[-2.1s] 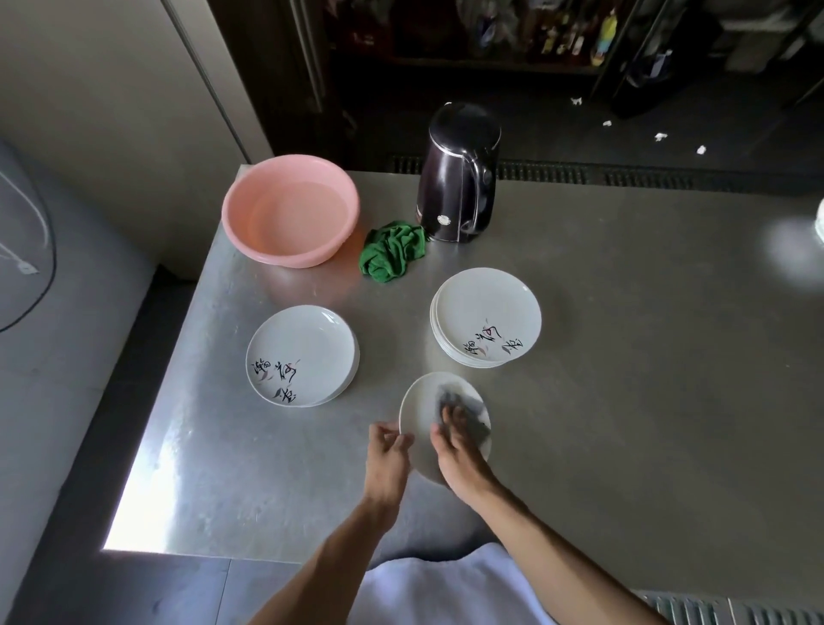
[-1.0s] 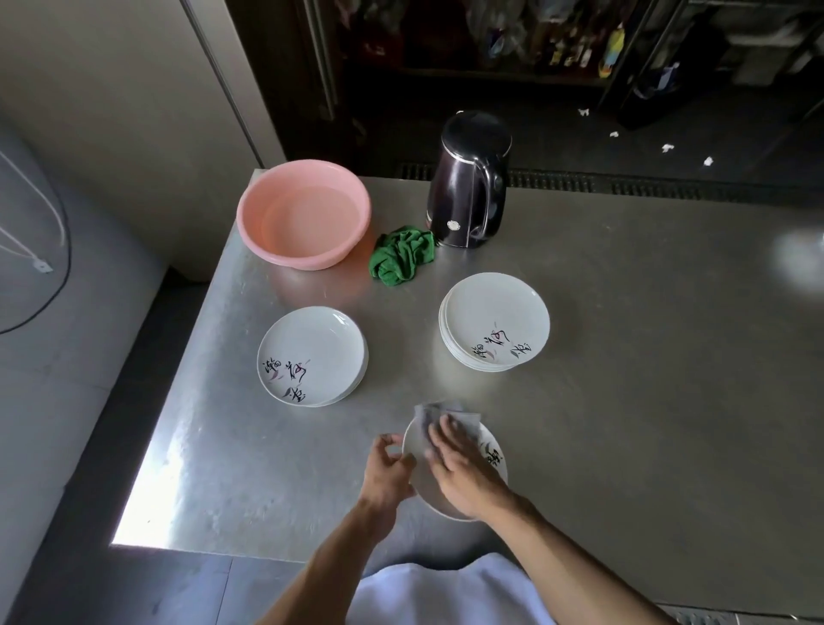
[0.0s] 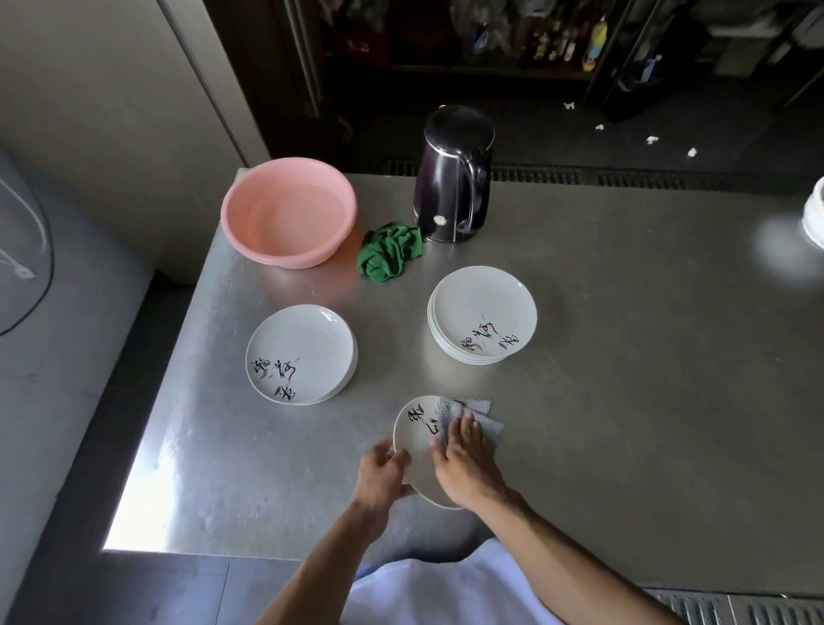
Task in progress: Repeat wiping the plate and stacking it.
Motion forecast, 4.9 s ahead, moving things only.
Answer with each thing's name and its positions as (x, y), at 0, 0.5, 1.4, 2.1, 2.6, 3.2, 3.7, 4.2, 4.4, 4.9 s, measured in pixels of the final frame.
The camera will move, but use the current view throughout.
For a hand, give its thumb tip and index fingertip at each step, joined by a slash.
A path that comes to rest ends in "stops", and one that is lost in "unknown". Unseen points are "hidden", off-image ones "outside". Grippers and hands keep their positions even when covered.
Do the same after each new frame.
white plate with black calligraphy: (438, 451) (430, 448) (430, 450) (423, 414) (434, 436) (427, 433) (418, 435) (435, 448) stops
gray wiping cloth: (469, 419) (433, 412) (426, 427) (418, 425) (492, 431) (425, 424) (432, 417) (429, 388) (420, 395) (406, 396)
left hand: (404, 460)/(417, 440) (396, 447)/(393, 450) (399, 444)/(391, 449) (383, 405)/(398, 400) (382, 437)/(395, 445) (384, 430)/(396, 436) (382, 432)/(391, 441) (416, 435)/(425, 423) (416, 438)/(424, 424) (413, 442)/(424, 428)
right hand: (438, 432)/(461, 415) (415, 432)/(422, 408) (416, 447)/(418, 424) (424, 449)/(408, 417) (490, 412)/(483, 414) (414, 471)/(411, 427) (419, 463)/(422, 420) (421, 416)/(421, 384) (415, 424)/(415, 390) (408, 426)/(403, 396)

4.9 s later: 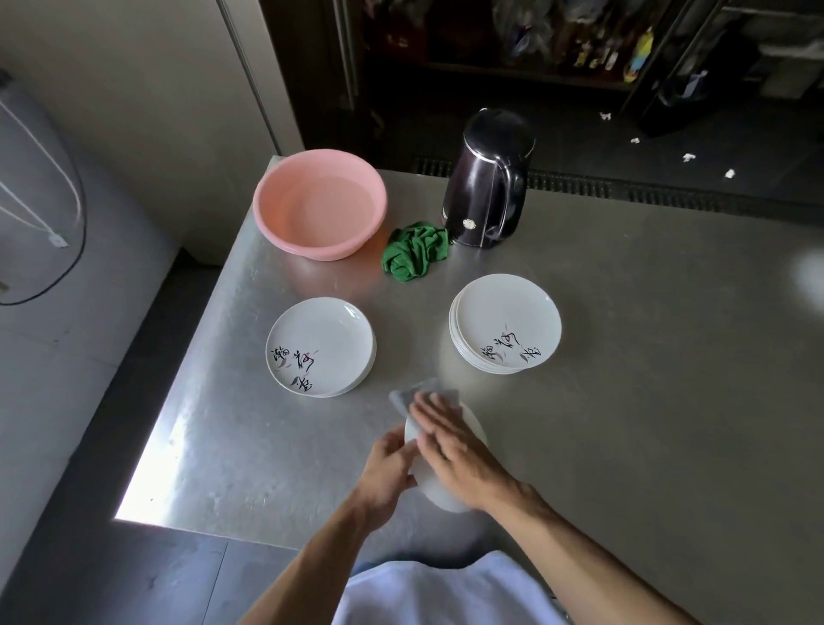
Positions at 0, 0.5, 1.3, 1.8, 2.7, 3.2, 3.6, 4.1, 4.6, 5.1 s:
white plate with black calligraphy: (445, 455) (456, 450) (442, 459) (441, 465) (438, 450) (431, 445) (428, 452) (429, 443) (431, 458) (427, 463)
gray wiping cloth: (424, 399) (414, 407) (433, 397) (407, 406) (405, 404) (439, 389) (424, 391) (455, 387) (441, 394) (424, 401)
left hand: (427, 446)/(438, 434) (432, 453)/(441, 436) (425, 448)/(431, 431) (422, 442)/(431, 433) (420, 442)/(427, 436) (422, 446)/(421, 437) (416, 439)/(426, 433) (413, 446)/(418, 439) (413, 441)/(423, 433) (415, 443)/(426, 425)
right hand: (423, 430)/(420, 399) (416, 447)/(404, 417) (426, 429)/(434, 395) (414, 434)/(412, 403) (410, 432)/(401, 406) (440, 420)/(439, 389) (420, 420)/(408, 393) (451, 401)/(446, 378) (434, 420)/(437, 387) (419, 436)/(414, 405)

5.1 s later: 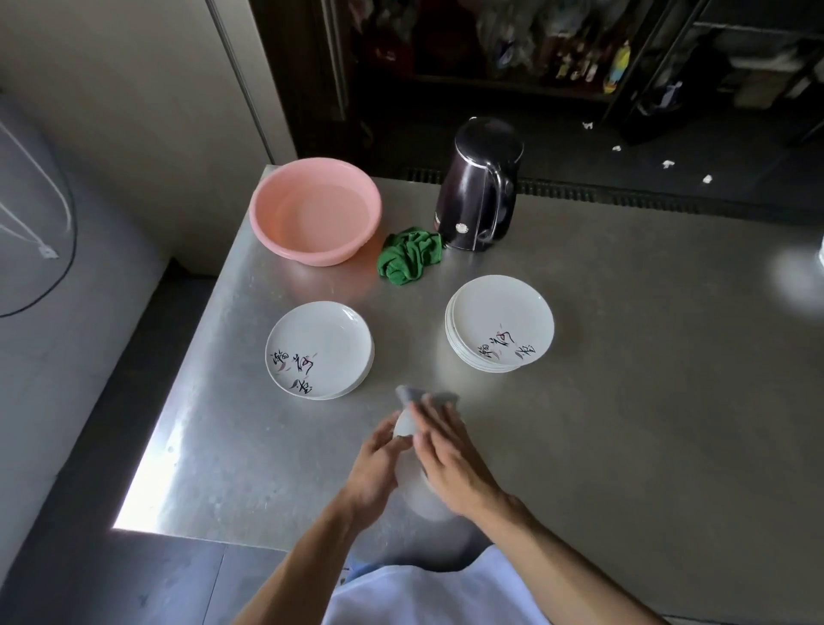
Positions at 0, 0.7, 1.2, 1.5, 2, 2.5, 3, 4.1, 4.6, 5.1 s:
white plate with black calligraphy: (429, 460) (426, 430) (425, 439) (411, 413) (451, 431) (449, 430) (425, 394) (484, 323) (501, 321) (504, 320)
gray wiping cloth: (424, 399) (476, 407) (467, 404) (426, 408) (502, 465) (426, 414) (413, 398) (477, 431) (474, 444) (407, 389)
left hand: (415, 441)/(426, 423) (406, 450)/(406, 426) (410, 440)/(412, 432) (405, 413)/(411, 401) (398, 423)/(416, 425) (400, 416)/(427, 425) (371, 389)/(395, 390) (444, 347)/(457, 344) (479, 374)/(451, 327) (328, 351)/(313, 330)
right hand: (419, 433)/(413, 403) (465, 412)/(469, 396) (454, 413)/(464, 385) (416, 469)/(431, 420) (505, 418)/(495, 423) (422, 456)/(412, 426) (411, 445)/(400, 413) (495, 420)/(484, 428) (487, 417)/(473, 421) (400, 384)/(405, 364)

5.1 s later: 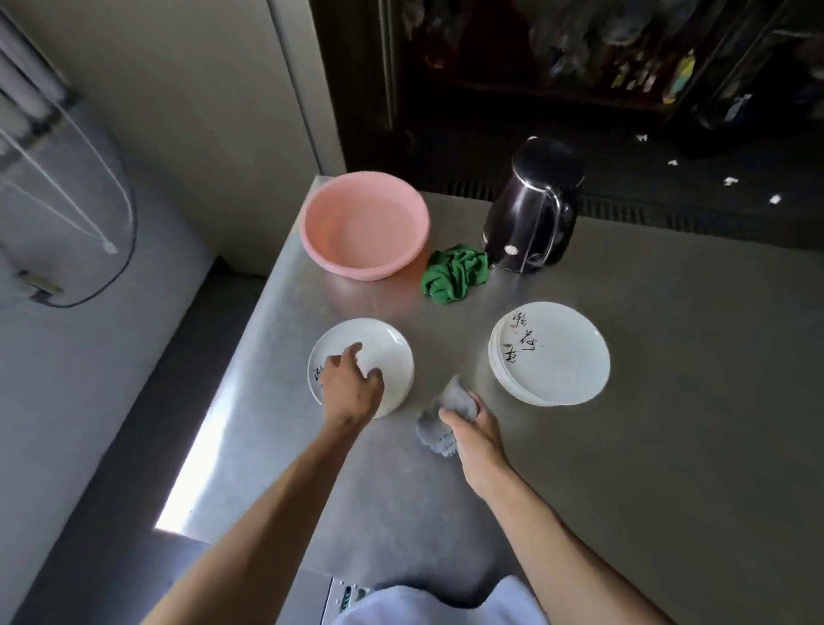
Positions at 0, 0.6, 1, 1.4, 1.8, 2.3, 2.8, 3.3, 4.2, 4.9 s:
white plate with black calligraphy: (360, 366) (357, 368) (412, 384) (485, 467) (491, 484) (489, 476) (496, 490) (480, 469) (476, 469) (472, 480)
gray wiping cloth: (445, 417) (408, 399) (467, 361) (513, 438) (505, 484) (492, 479) (507, 452) (521, 447) (512, 446) (504, 455)
left hand: (367, 372)/(352, 348) (304, 373)/(312, 364) (362, 363)/(375, 357) (442, 422)/(461, 422) (448, 443)/(462, 443) (444, 439)/(457, 437) (453, 449)/(470, 445) (440, 448)/(453, 441) (439, 473)/(442, 464) (430, 472)/(444, 452)
right hand: (438, 412)/(444, 390) (412, 384)/(406, 374) (461, 383)/(463, 349) (484, 463)/(514, 433) (487, 531)/(483, 485) (483, 533)/(472, 486) (477, 484)/(484, 442) (483, 468)/(501, 437) (476, 461)/(494, 435) (475, 478)/(486, 442)

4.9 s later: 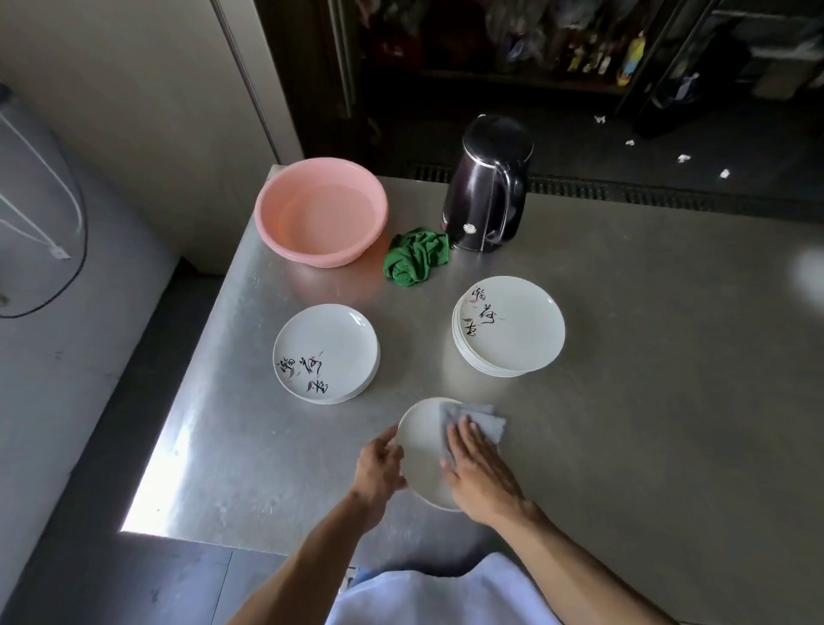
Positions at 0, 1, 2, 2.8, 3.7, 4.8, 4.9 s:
white plate with black calligraphy: (443, 454) (442, 460) (441, 406) (449, 441) (447, 457) (441, 465) (444, 464)
gray wiping cloth: (472, 427) (460, 430) (438, 422) (445, 424) (445, 400) (424, 405) (407, 415)
left hand: (401, 448)/(414, 429) (407, 440)/(403, 441) (390, 395)/(406, 400) (406, 431)/(418, 434) (412, 439)/(425, 444) (416, 449)/(426, 441) (417, 450)/(428, 443)
right hand: (445, 451)/(455, 416) (436, 454)/(444, 420) (439, 429)/(431, 412) (429, 470)/(428, 428) (437, 432)/(434, 403) (421, 432)/(415, 404) (407, 448)/(399, 418)

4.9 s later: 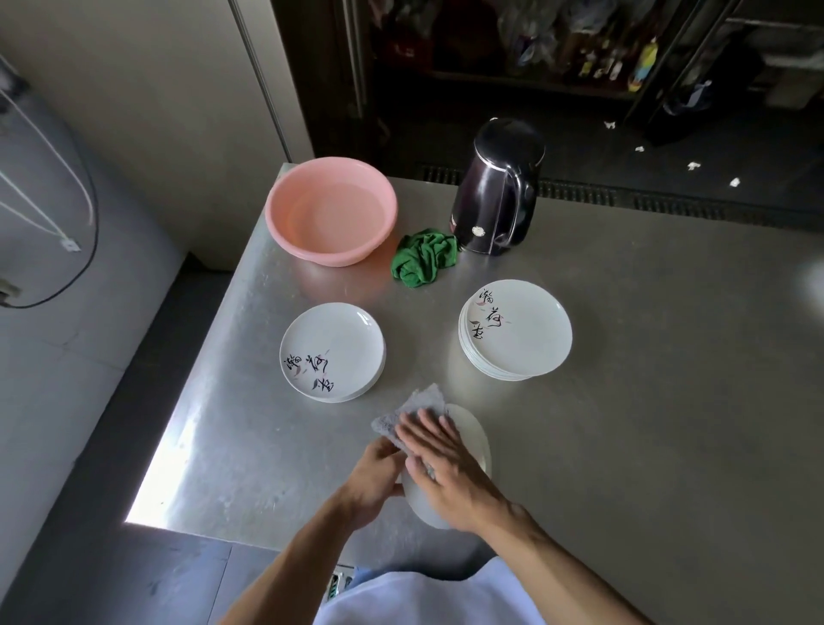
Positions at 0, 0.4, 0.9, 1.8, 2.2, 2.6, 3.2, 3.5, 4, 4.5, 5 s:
white plate with black calligraphy: (448, 465) (456, 465) (446, 464) (444, 468) (453, 456) (439, 453) (420, 405) (442, 414) (456, 459) (438, 429) (434, 350)
gray wiping cloth: (412, 415) (421, 415) (429, 405) (430, 407) (426, 412) (439, 401) (447, 410) (476, 407) (484, 410) (460, 390) (467, 381)
left hand: (421, 451)/(432, 444) (429, 454)/(440, 445) (424, 446)/(434, 439) (422, 454)/(438, 444) (430, 458)/(441, 437) (418, 442)/(433, 436) (417, 405)/(438, 400) (397, 393)/(407, 394) (411, 432)/(422, 436) (386, 405)/(405, 407) (372, 351)/(392, 349)
right hand: (412, 448)/(404, 418) (418, 458)/(413, 425) (429, 440)/(430, 406) (430, 437)/(427, 408) (430, 457)/(425, 419) (434, 442)/(435, 407) (438, 462)/(450, 422) (479, 422)/(472, 397) (468, 442)/(471, 414) (434, 427)/(440, 388) (469, 429)/(466, 393)

